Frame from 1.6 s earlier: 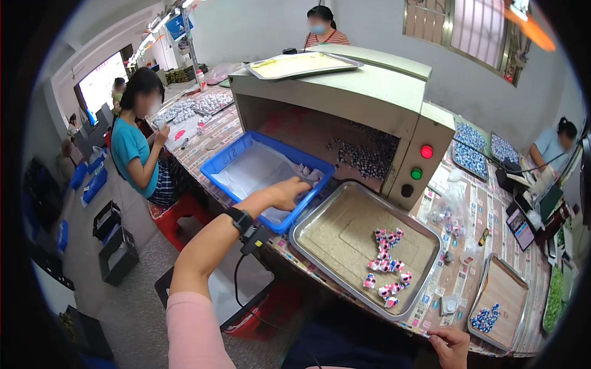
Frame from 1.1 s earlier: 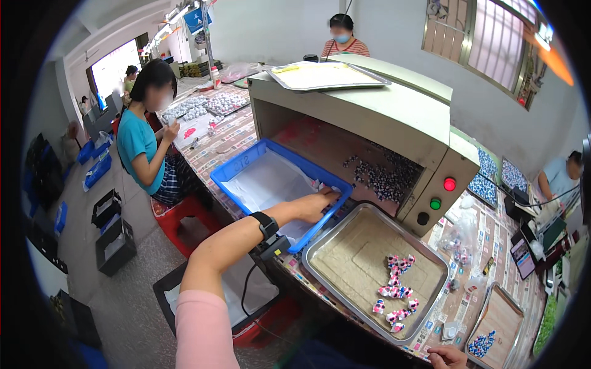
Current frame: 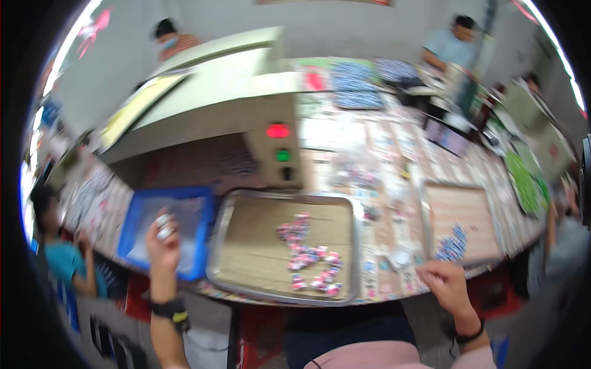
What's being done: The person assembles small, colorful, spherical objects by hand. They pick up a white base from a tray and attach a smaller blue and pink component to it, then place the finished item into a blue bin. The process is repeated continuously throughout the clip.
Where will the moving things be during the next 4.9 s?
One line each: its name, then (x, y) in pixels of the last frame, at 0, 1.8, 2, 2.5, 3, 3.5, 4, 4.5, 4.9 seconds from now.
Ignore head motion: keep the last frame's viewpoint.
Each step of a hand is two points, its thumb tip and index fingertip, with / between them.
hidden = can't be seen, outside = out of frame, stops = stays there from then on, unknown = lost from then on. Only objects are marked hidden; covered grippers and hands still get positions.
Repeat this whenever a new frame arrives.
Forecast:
white and pink toy head: (164, 221) (382, 290) (381, 291) (382, 290) (388, 289) (385, 292) (328, 275) (333, 258) (333, 258)
white and pink toy head: hidden (365, 295) (365, 296) (364, 294) (369, 293) (366, 296) (317, 278) (341, 279) (364, 290)
small blue toy body: hidden (418, 265) (410, 262) (402, 260) (399, 285) (393, 292) (337, 275) hidden hidden
small blue toy body: hidden hidden hidden hidden hidden hidden (459, 226) (446, 236) (413, 263)
left hand: (156, 222)/(163, 209) (377, 294)/(380, 283) (376, 295)/(379, 284) (379, 294)/(380, 282) (386, 293)/(385, 282) (385, 298)/(385, 287) (334, 281)/(333, 268) (353, 281)/(355, 261) (364, 286)/(373, 273)
right hand: (425, 275)/(423, 271) (421, 268)/(418, 260) (414, 266)/(412, 258) (407, 263)/(406, 257) (406, 289)/(403, 278) (400, 296)/(398, 286) (461, 229)/(461, 222) (449, 241)/(446, 236) (418, 266)/(415, 258)

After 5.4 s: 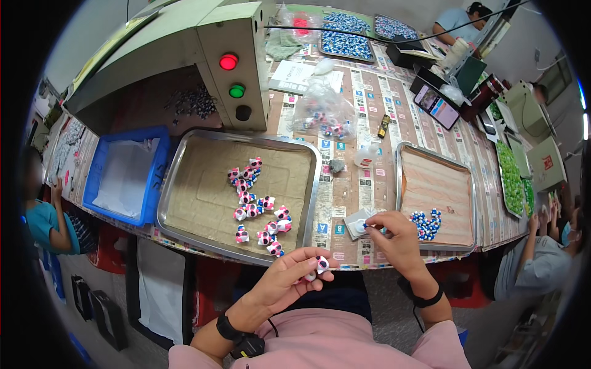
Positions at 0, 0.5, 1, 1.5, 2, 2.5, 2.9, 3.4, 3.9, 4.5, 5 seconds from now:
white and pink toy head: (321, 265) (331, 262) (335, 262) (329, 264) (273, 234) hidden hidden hidden hidden hidden hidden
white and pink toy head: (310, 275) (315, 264) (318, 266) (315, 265) (302, 256) (288, 245) (311, 260) (322, 264) (333, 259) (332, 265) (258, 236)
small blue toy body: (366, 226) (361, 233) (345, 261) (338, 265) (284, 235) hidden hidden hidden hidden hidden hidden
small blue toy body: hidden hidden hidden hidden (433, 212) (422, 213) (381, 232) (362, 227) (350, 255) (340, 266) (268, 238)
left hand: (314, 261)/(328, 250) (325, 264)/(335, 250) (331, 266)/(338, 253) (329, 269)/(333, 256) (277, 241)/(282, 226) (291, 249)/(296, 238) (311, 262)/(321, 248) (320, 268)/(328, 253) (329, 265)/(335, 249) (331, 270)/(336, 256) (259, 246)/(260, 233)
right hand: (372, 230)/(371, 223) (366, 239)/(365, 231) (351, 266)/(349, 255) (347, 271)/(344, 258) (435, 216)/(437, 208) (421, 219)/(420, 210) (386, 237)/(382, 226) (368, 231)/(367, 224) (357, 259)/(353, 247) (347, 271)/(344, 258) (426, 219)/(427, 210)

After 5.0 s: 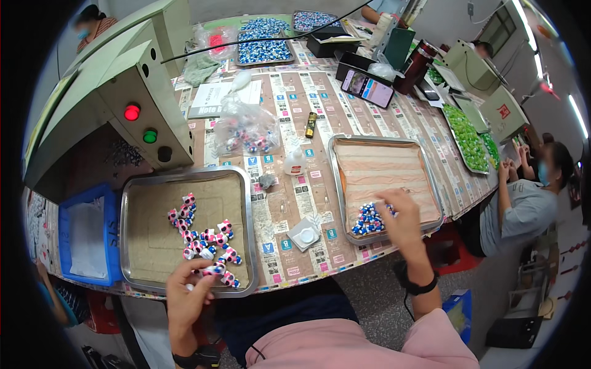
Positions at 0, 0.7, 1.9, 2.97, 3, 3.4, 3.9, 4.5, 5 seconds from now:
white and pink toy head: (190, 287) (239, 271) (275, 275) (179, 263) (175, 263) (169, 262) stops
small blue toy body: hidden (346, 228) (290, 271) (185, 258) (181, 257) (175, 259) stops
left hand: (215, 280)/(213, 267) (241, 276)/(247, 257) (273, 278)/(280, 262) (194, 268)/(186, 256) (187, 266)/(179, 255) (127, 242)/(124, 234) (118, 197)/(109, 193) (122, 202)/(120, 188) (74, 230)/(79, 226)
right hand: (378, 209)/(378, 199) (353, 230)/(349, 222) (302, 272)/(296, 263) (297, 272)/(290, 264) (298, 272)/(291, 266) (299, 268)/(294, 261) (285, 270)/(282, 261) (286, 268)/(283, 259) (314, 259)/(312, 251)

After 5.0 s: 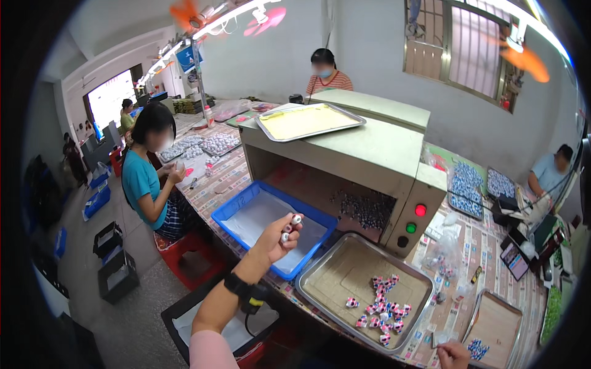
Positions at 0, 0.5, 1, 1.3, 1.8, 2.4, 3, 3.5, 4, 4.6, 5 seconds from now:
white and pink toy head: (296, 220) (354, 332) (394, 351) (407, 345) (426, 346) (418, 337) (419, 351) (421, 352) (422, 354) (416, 357) (385, 322)
white and pink toy head: (287, 228) (342, 339) (384, 356) (398, 350) hidden hidden (405, 350) (407, 351) (408, 352) (404, 354) (371, 319)
white and pink toy head: (284, 238) (332, 347) (373, 360) (389, 354) (404, 355) hidden hidden hidden hidden hidden hidden
small blue toy body: hidden hidden hidden (474, 339) (455, 350) (448, 342) (444, 339) (442, 340) (431, 354) (423, 359) (391, 324)
left hand: (293, 217)/(300, 220) (344, 327)/(356, 323) (388, 347)/(398, 342) (404, 340)/(411, 338) (424, 343)/(430, 341) (414, 337)/(421, 332) (416, 351)/(422, 346) (418, 352)/(423, 346) (419, 355)/(425, 349) (414, 358)/(418, 353) (385, 325)/(388, 318)
right hand: (443, 350)/(444, 345) (480, 354)/(482, 350) (477, 345)/(478, 340) (476, 342)/(476, 336) (460, 352)/(458, 344) (449, 345)/(451, 341) (445, 343)/(446, 338) (444, 344)/(445, 339) (433, 359)/(435, 352) (428, 362)/(431, 354) (479, 343)/(482, 337)

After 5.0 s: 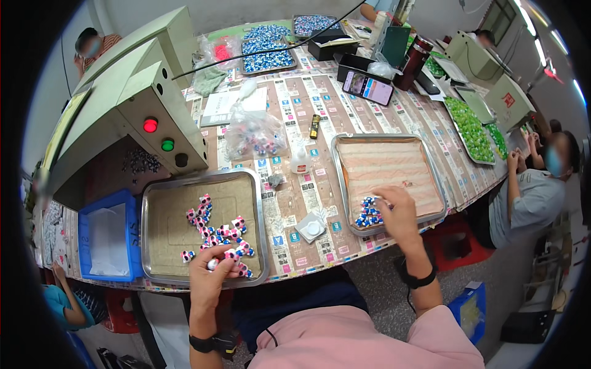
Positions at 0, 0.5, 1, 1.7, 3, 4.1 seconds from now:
white and pink toy head: (213, 265) (209, 255) (271, 264) (288, 267) (297, 268) hidden
white and pink toy head: hidden (202, 264) (262, 287) hidden hidden hidden
small blue toy body: hidden (375, 197) (343, 227) (318, 227) (304, 267) hidden
left hand: (232, 260)/(231, 248) (219, 253)/(217, 244) (270, 263)/(282, 250) (278, 267)/(290, 253) (299, 275)/(297, 260) (207, 259)/(210, 260)
right hand: (377, 204)/(374, 195) (375, 204)/(374, 196) (348, 230)/(343, 221) (325, 231)/(321, 224) (311, 270)/(304, 260) (384, 197)/(385, 186)

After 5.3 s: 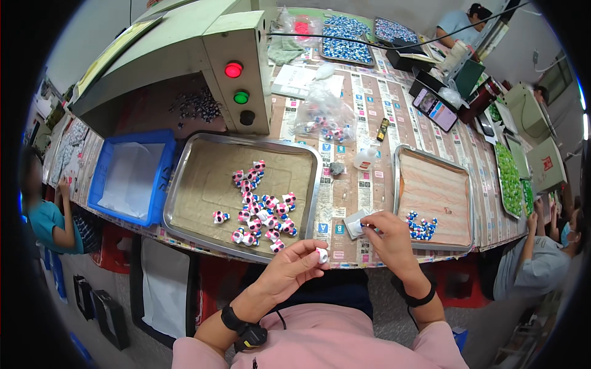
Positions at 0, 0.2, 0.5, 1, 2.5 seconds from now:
white and pink toy head: (321, 256) (324, 254) (333, 253) (335, 256) hidden
small blue toy body: (363, 224) (363, 225) (362, 232) (345, 256) hidden
left hand: (316, 255)/(323, 246) (318, 254)/(327, 245) (326, 254)/(336, 245) (332, 258)/(338, 248) (275, 222)/(286, 200)
right hand: (367, 229)/(365, 223) (367, 229)/(366, 223) (365, 238)/(365, 229) (352, 261)/(350, 251) (369, 313)/(368, 307)

